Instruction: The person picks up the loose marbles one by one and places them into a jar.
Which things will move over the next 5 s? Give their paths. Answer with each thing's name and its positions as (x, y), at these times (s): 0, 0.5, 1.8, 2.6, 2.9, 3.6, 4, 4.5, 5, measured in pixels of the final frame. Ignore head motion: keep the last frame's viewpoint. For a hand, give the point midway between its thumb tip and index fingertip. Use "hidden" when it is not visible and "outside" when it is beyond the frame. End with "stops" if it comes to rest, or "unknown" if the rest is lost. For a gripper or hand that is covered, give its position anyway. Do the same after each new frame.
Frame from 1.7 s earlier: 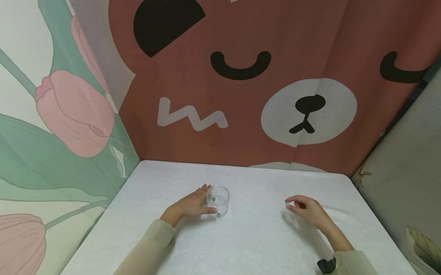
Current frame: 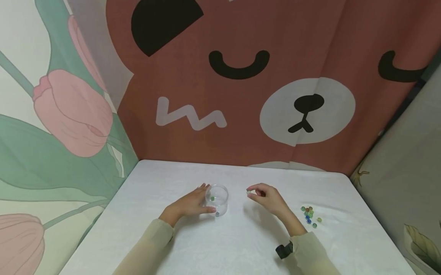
green glass marble: (248, 192) (240, 191) (220, 191) (218, 196) stops
right hand: (249, 194) (240, 193) (221, 192) (221, 191) (224, 191) (237, 191) (245, 192) (257, 194) (267, 199)

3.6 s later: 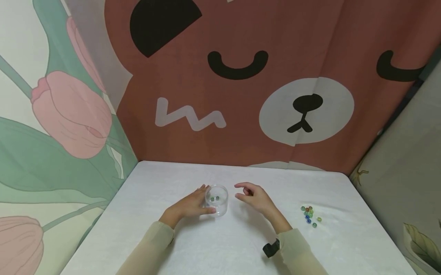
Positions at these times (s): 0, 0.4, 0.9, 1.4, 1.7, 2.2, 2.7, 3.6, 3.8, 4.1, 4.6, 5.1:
right hand: (236, 192) (244, 192) (256, 194) (267, 199) (274, 202) (288, 206) (301, 209) (317, 215) (320, 217) stops

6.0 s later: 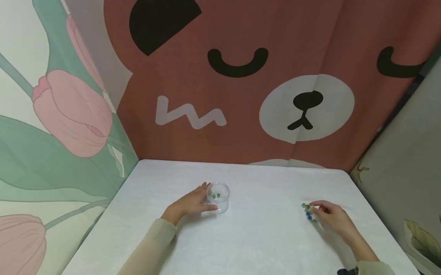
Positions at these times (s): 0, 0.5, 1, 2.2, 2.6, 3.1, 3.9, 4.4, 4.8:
yellow-green glass marble: (311, 208) (300, 202) (287, 199) (243, 187) (229, 187) (222, 188) (221, 188) (222, 189) (223, 194)
right hand: (313, 207) (300, 202) (288, 199) (244, 188) (230, 188) (223, 189) stops

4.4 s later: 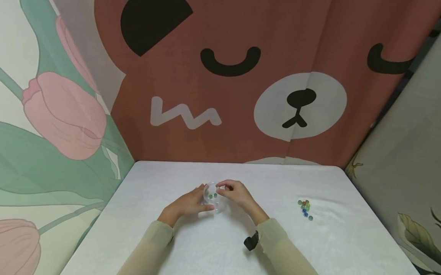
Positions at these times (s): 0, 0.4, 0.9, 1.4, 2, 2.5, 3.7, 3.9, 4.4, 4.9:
yellow-green glass marble: (218, 188) (219, 194) (220, 201) (221, 209) stops
right hand: (218, 189) (218, 188) (224, 187) (239, 189) (253, 193) (273, 195) (306, 196) (308, 197) (310, 199) (310, 200)

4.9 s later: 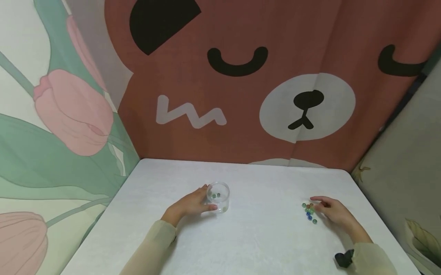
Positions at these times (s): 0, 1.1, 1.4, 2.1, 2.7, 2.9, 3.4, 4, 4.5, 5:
orange glass marble: (311, 205) (311, 204) (311, 204) (312, 204) (309, 202) (307, 200) (302, 199) (292, 197) (274, 195) (251, 193)
right hand: (315, 203) (315, 206) (314, 205) (314, 204) (311, 201) (308, 200) (304, 198) (293, 197) (275, 195) (253, 191)

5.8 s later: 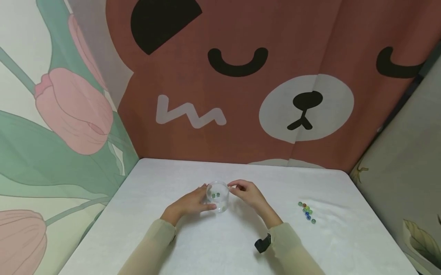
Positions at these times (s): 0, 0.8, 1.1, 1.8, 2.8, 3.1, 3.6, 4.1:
right hand: (230, 188) (222, 189) (222, 188) (223, 188) (242, 191) (247, 192) (255, 194) (266, 197)

